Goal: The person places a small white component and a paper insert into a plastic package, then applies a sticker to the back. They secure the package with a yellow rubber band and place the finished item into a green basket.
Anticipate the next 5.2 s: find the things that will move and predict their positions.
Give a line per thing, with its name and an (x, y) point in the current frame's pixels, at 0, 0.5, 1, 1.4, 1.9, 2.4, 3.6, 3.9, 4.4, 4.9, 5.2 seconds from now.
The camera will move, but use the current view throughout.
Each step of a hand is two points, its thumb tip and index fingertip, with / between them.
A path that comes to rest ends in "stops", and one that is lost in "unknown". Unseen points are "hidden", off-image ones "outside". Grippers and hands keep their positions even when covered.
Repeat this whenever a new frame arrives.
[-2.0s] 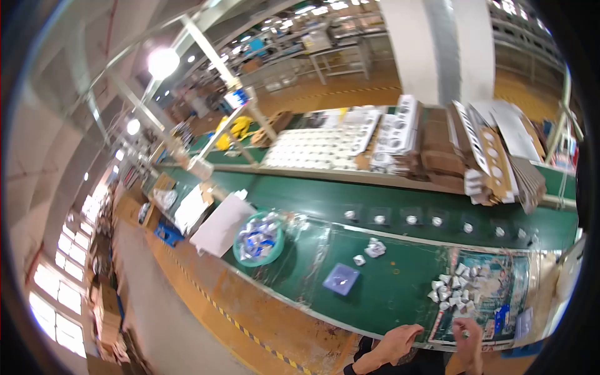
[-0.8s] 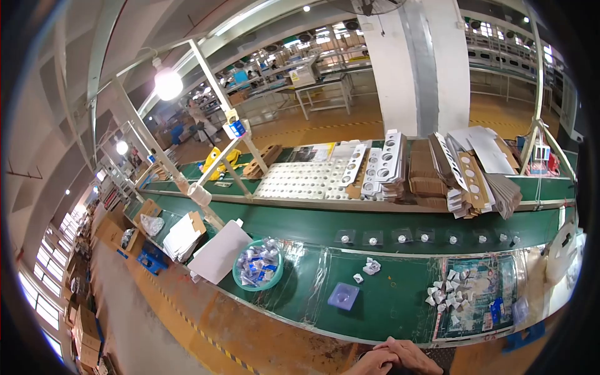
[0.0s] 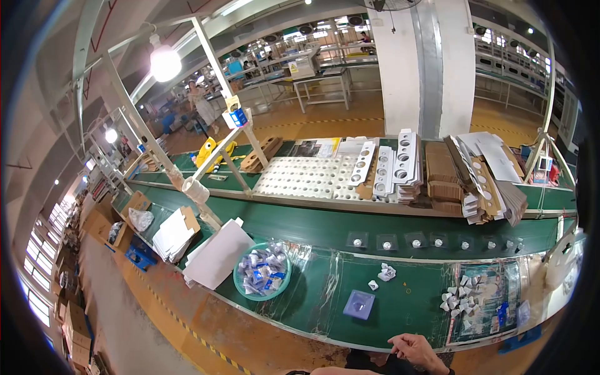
stack of blue and white paper inserts: (502, 312) (502, 312) (502, 312) (502, 312) (502, 312) (502, 312) (502, 314) (496, 321) (496, 316) (466, 311) (413, 323)
stack of clear plastic blister shells: (359, 304) (359, 304) (359, 304) (354, 302) (341, 303) hidden (327, 304) stops
left hand: outside (361, 312)/(366, 298) (381, 315)/(371, 304) (366, 307)/(350, 303) (350, 311)/(330, 298) unknown
right hand: (397, 340)/(391, 343) (382, 333)/(377, 335) (416, 346)/(415, 344) (430, 327)/(427, 325) (407, 334)/(404, 332) unknown

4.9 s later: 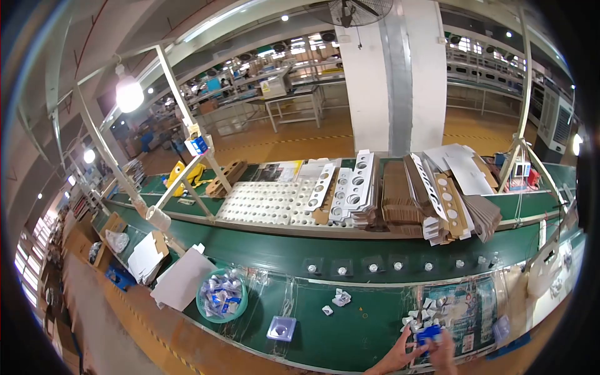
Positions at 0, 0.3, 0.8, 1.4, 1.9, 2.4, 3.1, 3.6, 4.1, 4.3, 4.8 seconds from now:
stack of blue and white paper inserts: (428, 335) (366, 348) (360, 361) (360, 356) (354, 362) outside (232, 373) (246, 374) (314, 351) (313, 342) (279, 317)
blue and white paper insert: hidden hidden hidden hidden hidden hidden hidden hidden hidden (325, 339) (298, 311)
left hand: (415, 344)/(405, 326) (365, 329)/(375, 329) (353, 353)/(369, 350) (354, 337)/(372, 337) (344, 347)/(362, 345) (325, 374)/(330, 363) (219, 370)/(228, 360) (229, 370)/(238, 362) (317, 351)/(320, 337) (324, 342)/(324, 330) (281, 309)/(285, 305)
right hand: (438, 334)/(437, 332) (357, 372)/(370, 347) outside/(364, 344) outside/(365, 338) outside/(351, 345) outside/(318, 368) outside/(221, 364) (236, 374)/(243, 366) (332, 350)/(334, 347) (332, 344)/(336, 343) (303, 310)/(306, 314)

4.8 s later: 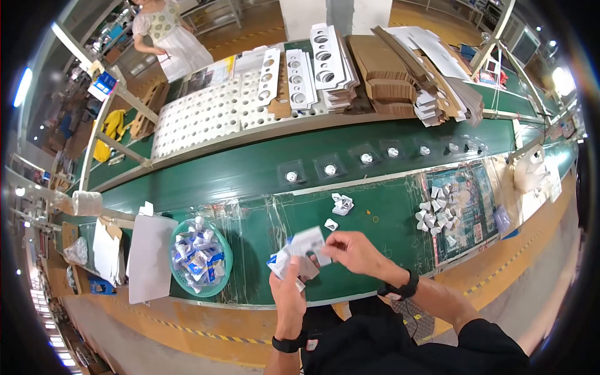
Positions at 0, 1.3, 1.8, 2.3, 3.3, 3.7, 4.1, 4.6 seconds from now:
stack of blue and white paper inserts: (289, 264) (241, 247) (283, 221) (317, 221) (285, 236) (292, 220) (307, 226) (288, 261)
blue and white paper insert: (310, 247) (291, 173) stops
blue and white paper insert: hidden hidden (299, 221) (339, 196) (330, 166) stops
blue and white paper insert: hidden hidden hidden hidden hidden (316, 220) (336, 205) (372, 156)
left hand: (295, 259)/(294, 247) (242, 243)/(247, 238) (283, 216)/(289, 214) (313, 217)/(319, 214) (285, 231)/(288, 228) (296, 217)/(299, 215) (306, 223)/(317, 218) (287, 261)/(290, 258)
right hand: (324, 247)/(328, 249) (291, 167)/(299, 167) (301, 217)/(305, 215) (349, 187)/(350, 193) (335, 156)/(340, 157) (311, 223)/(316, 218) (339, 199)/(339, 204) (376, 146)/(378, 148)

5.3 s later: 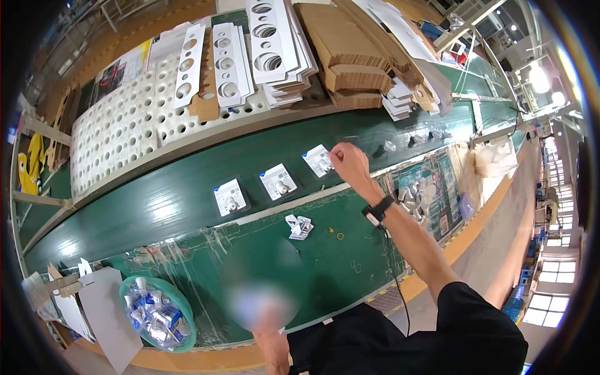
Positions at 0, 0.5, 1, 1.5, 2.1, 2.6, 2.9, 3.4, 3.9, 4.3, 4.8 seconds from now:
stack of blue and white paper inserts: (260, 307) (307, 294) (326, 283) (316, 291) (340, 259) (364, 227) (385, 227) (389, 234) (412, 217) (416, 230) (417, 241)
blue and white paper insert: hidden (318, 280) (346, 260) (363, 153) (353, 148) stops
blue and white paper insert: hidden hidden hidden hidden hidden (370, 223) (403, 156) (389, 142) stops
blue and white paper insert: hidden hidden hidden hidden hidden hidden hidden hidden (419, 212) (433, 221) (448, 167)
left hand: (266, 305)/(265, 296) (312, 297)/(319, 286) (334, 284)/(340, 279) (314, 288)/(311, 278) (337, 255)/(335, 248) (365, 227)/(362, 218) (383, 223)/(382, 216) (389, 227)/(382, 224) (416, 219)/(416, 214) (416, 232)/(419, 225) (419, 242)/(416, 239)
right hand: (329, 158)/(334, 159) (335, 297)/(334, 287) (357, 264)/(364, 262) (372, 147)/(375, 153) (362, 143)/(370, 144) (382, 224)/(379, 220) (412, 156)/(409, 161) (395, 139)/(398, 137) (427, 221)/(429, 212) (433, 225)/(437, 221) (454, 165)/(451, 170)

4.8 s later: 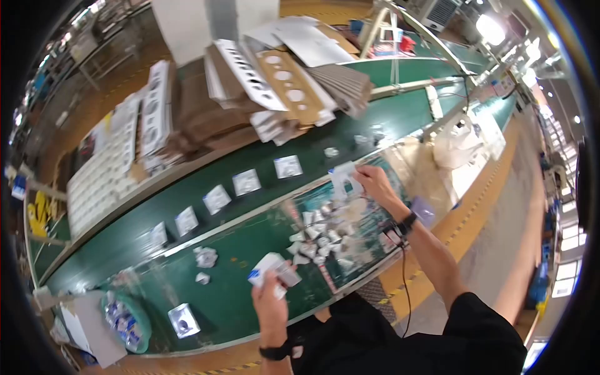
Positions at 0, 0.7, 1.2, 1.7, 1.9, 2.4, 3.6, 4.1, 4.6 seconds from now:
stack of blue and white paper inserts: (273, 273) (318, 246) (328, 192) (348, 187) (344, 198) (333, 216) (316, 261) (329, 281) (366, 246)
blue and white paper insert: (345, 180) (327, 148) stops
blue and white paper insert: hidden hidden (342, 194) (358, 168) (363, 136) (356, 136) stops
blue and white paper insert: hidden hidden hidden hidden hidden hidden (334, 262) (397, 169) (386, 120)
left hand: (270, 274)/(277, 270) (315, 243)/(313, 237) (335, 189)/(328, 184) (352, 181)/(348, 178) (346, 192)/(342, 189) (334, 210)/(328, 208) (324, 267)/(333, 257) (330, 280)/(332, 271) (364, 242)/(359, 237)
right hand: (353, 175)/(355, 181) (332, 142)/(336, 141) (351, 182)/(351, 184) (371, 156)/(371, 158) (368, 130)/(372, 135) (362, 128)/(365, 128) (349, 268)/(355, 267) (403, 169)/(403, 176) (392, 118)/(392, 122)

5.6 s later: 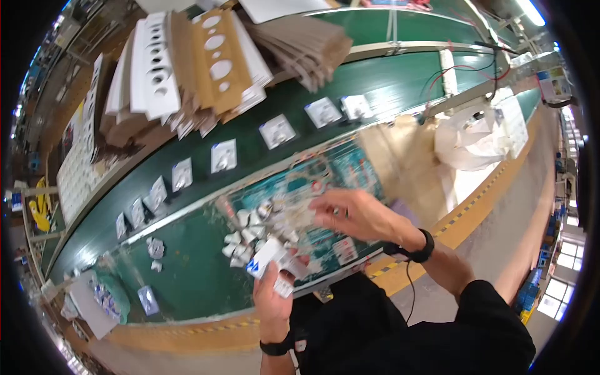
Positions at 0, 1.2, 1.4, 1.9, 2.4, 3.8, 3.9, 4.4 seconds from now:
stack of blue and white paper inserts: (277, 262) (315, 275) (339, 237) (339, 232) stops
thin bunch of clear plastic blister shells: hidden hidden hidden hidden hidden (286, 335) (253, 354) outside
left hand: (273, 264)/(273, 240) (291, 301)/(295, 282) (294, 303)/(302, 291) (191, 332)/(192, 324) (136, 319)/(133, 312) (290, 358)/(262, 300) outside/(231, 316) outside/(135, 355)
right hand: (320, 224)/(317, 209) (322, 292)/(320, 284) (344, 256)/(343, 248) (299, 291)/(299, 285) (209, 319)/(211, 313) (298, 363)/(291, 318) outside/(255, 342) outside/(152, 374)

